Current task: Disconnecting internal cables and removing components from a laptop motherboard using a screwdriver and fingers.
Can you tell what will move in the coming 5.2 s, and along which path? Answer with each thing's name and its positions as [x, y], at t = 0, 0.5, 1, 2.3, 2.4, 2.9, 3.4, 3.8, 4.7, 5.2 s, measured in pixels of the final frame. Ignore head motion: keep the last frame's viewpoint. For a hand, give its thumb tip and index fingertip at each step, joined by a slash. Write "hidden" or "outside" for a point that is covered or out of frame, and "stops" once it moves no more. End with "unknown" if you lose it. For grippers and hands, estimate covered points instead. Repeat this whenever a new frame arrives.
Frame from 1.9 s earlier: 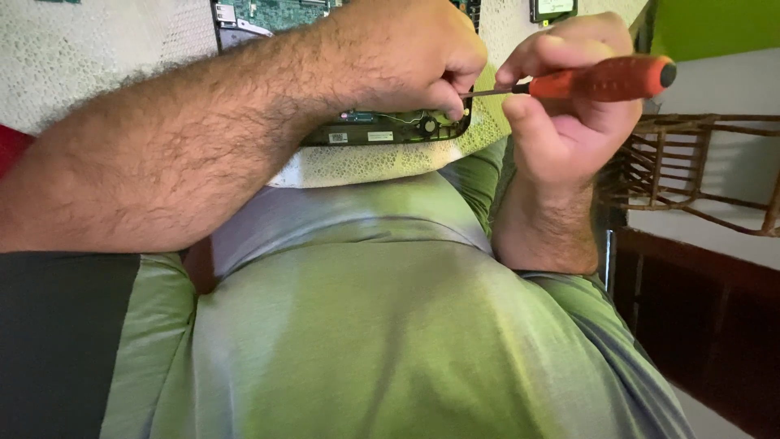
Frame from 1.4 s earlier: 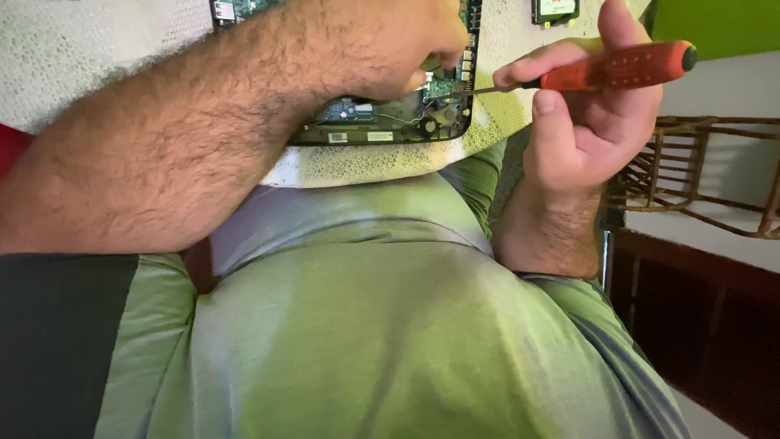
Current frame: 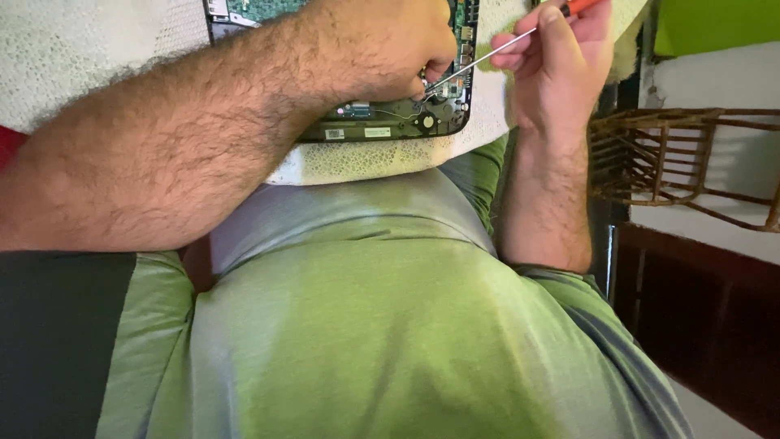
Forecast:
orange-handled screwdriver: [555, 16] [559, 18] [599, 66] [564, 151] [548, 153] [560, 146] [541, 151] [562, 148] [555, 142] [565, 139]
left hand: [408, 80]/[419, 78] [410, 83]/[417, 81] [428, 102]/[421, 88] [436, 79]/[427, 71] [434, 79]/[424, 74] [427, 85]/[420, 82] [427, 106]/[399, 97] [420, 72]/[421, 73] [409, 65]/[423, 78] [419, 73]/[421, 78]
right hand: [546, 9]/[557, 2] [552, 3]/outside [592, 49]/[644, 28] [546, 131]/[533, 134] [510, 132]/[525, 145] [514, 119]/[539, 136] [530, 117]/[513, 94] [538, 128]/[498, 113] [530, 123]/[491, 119] [540, 123]/[501, 119]

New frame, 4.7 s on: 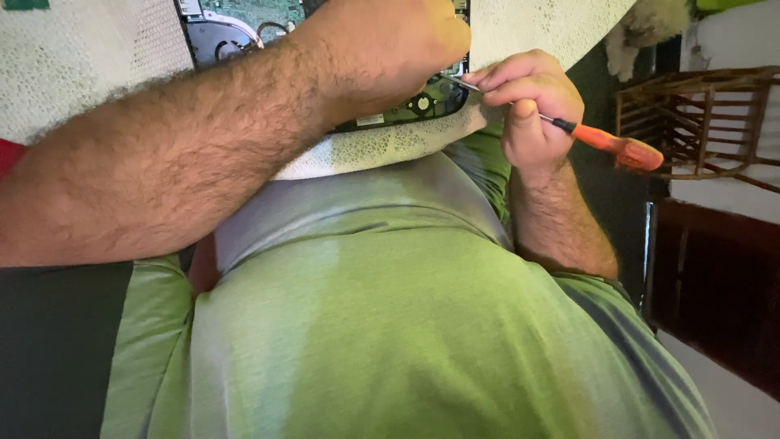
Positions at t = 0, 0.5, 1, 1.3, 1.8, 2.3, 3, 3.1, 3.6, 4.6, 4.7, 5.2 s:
orange-handled screwdriver: [556, 122] [567, 118] [559, 116] [562, 115] [571, 106] [562, 110] [569, 105] stops
left hand: [397, 47]/[413, 60] [409, 55]/[412, 60] [415, 56]/[409, 62] [412, 57]/[412, 56] [418, 62]/[434, 48] [419, 58]/[421, 53] [417, 75]/[425, 70] [414, 74]/[425, 63] [410, 71]/[419, 65] [410, 66]/[391, 59] [413, 65]/[395, 59] [411, 79]/[401, 68]
right hand: [525, 103]/[486, 100] [536, 102]/[497, 100] [524, 96]/[488, 103] [526, 97]/[490, 107] [505, 95]/[495, 93] [491, 88]/[489, 87] [492, 89]/[494, 89] [490, 88]/[492, 89] [488, 95]/[488, 96] stops

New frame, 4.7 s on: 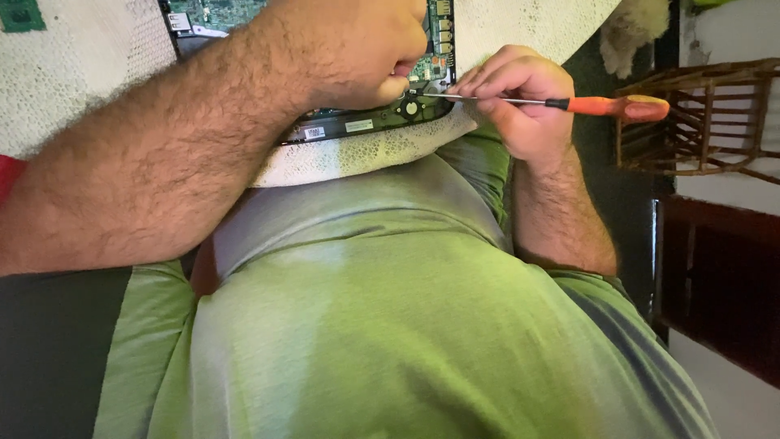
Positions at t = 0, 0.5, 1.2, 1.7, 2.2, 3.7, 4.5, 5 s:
orange-handled screwdriver: [550, 102] [549, 104] [549, 103] [547, 105] [547, 105] [447, 108] [449, 113] [444, 97]
left hand: [399, 72]/[382, 67] [398, 86]/[388, 75] [408, 89]/[386, 82] [418, 84]/[412, 86] [414, 94]/[418, 91] [414, 65]/[406, 62] [419, 75]/[405, 67] [443, 80]/[401, 57]
right hand: [475, 97]/[480, 94] [475, 99]/[480, 98] [473, 99]/[478, 99] [472, 95]/[478, 96] [472, 98]/[477, 95] [443, 64]/[441, 80] [436, 71]/[434, 73] [433, 73]/[419, 66]

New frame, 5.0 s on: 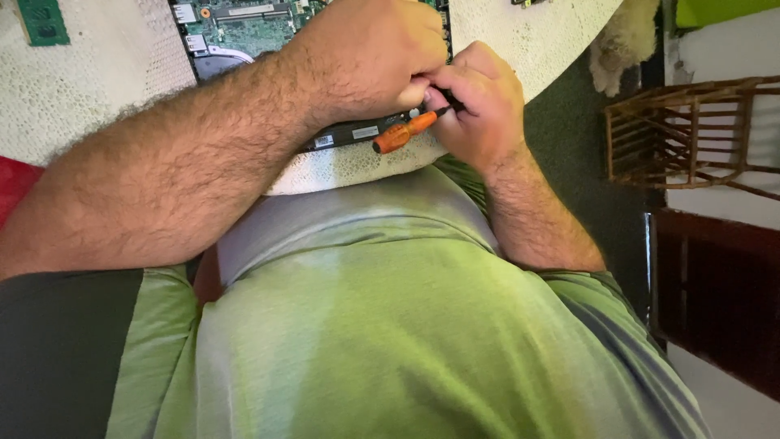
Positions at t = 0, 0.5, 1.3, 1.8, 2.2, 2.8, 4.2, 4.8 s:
left hand: [443, 92]/[404, 71] [436, 89]/[408, 73] [412, 88]/[411, 90] [415, 87]/[399, 85] [417, 88]/[395, 84] [434, 95]/[403, 78] [421, 86]/[412, 84] [420, 86]/[410, 86]
right hand: [435, 86]/[421, 80] [436, 84]/[422, 80] [431, 85]/[433, 99] [430, 84]/[429, 101] [434, 88]/[433, 99] [431, 81]/[423, 87] [435, 84]/[439, 92] [436, 85]/[441, 90]

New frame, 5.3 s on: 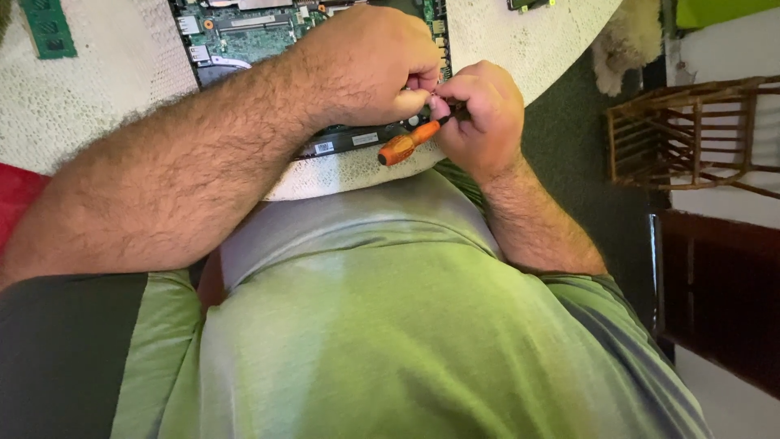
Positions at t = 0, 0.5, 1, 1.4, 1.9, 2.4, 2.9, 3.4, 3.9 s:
left hand: [420, 94]/[410, 93] [418, 95]/[407, 93] [419, 97]/[411, 96] [421, 100]/[417, 97] [429, 108]/[408, 104] [437, 100]/[399, 82] [431, 95]/[412, 84] [430, 86]/[436, 87] [426, 87]/[418, 77]
right hand: [435, 92]/[441, 92] [433, 89]/[439, 94] [444, 92]/[440, 102] [440, 92]/[443, 101] [444, 92]/[441, 105] [435, 89]/[420, 81] [442, 88]/[437, 96] [442, 97]/[436, 93] [439, 94]/[441, 87]

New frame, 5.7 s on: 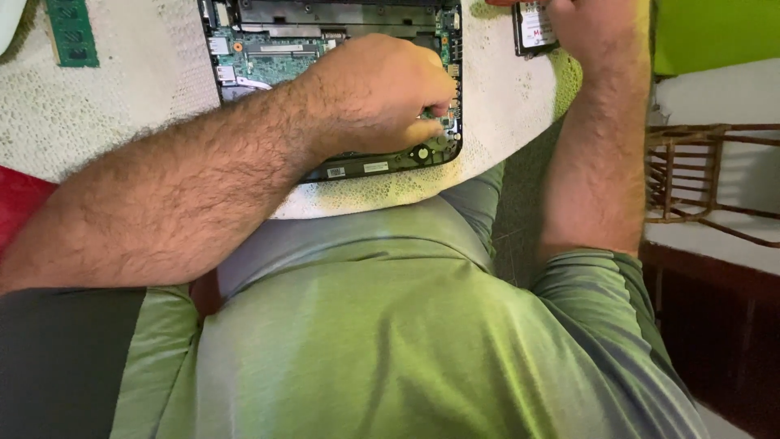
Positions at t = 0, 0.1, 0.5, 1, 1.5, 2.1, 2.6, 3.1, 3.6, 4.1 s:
orange-handled screwdriver: [524, 2] [538, 12] [655, 96] [674, 333] [567, 363] [675, 366] [535, 191] [481, 166] [454, 203] [448, 203]
narrow green circuit board with ports: [451, 73] [451, 73] [451, 73] [451, 73] [451, 73] [451, 73] [451, 73] [451, 73] [424, 196] [415, 191]
black internal cable with connector: hidden hidden [384, 134] [384, 134] hidden hidden hidden hidden [411, 147] [409, 143]
left hand: [437, 130]/[425, 119] [438, 133]/[429, 118] [450, 66]/[444, 64] unknown

